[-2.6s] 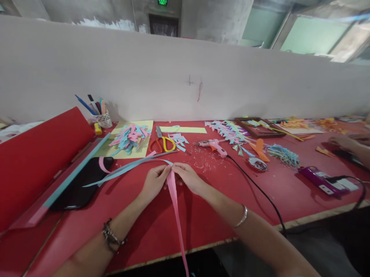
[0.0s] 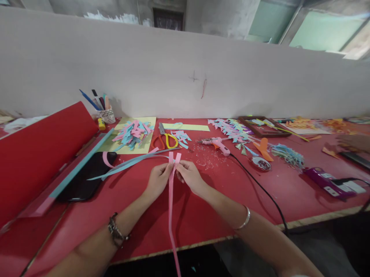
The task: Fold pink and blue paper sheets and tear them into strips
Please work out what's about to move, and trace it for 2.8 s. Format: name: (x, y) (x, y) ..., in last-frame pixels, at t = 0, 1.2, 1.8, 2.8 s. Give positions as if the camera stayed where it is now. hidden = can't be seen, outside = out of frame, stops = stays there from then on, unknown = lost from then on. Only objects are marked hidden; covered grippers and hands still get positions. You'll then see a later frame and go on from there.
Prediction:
long pink paper strip: (171, 204) (170, 200) (167, 197) (170, 185)

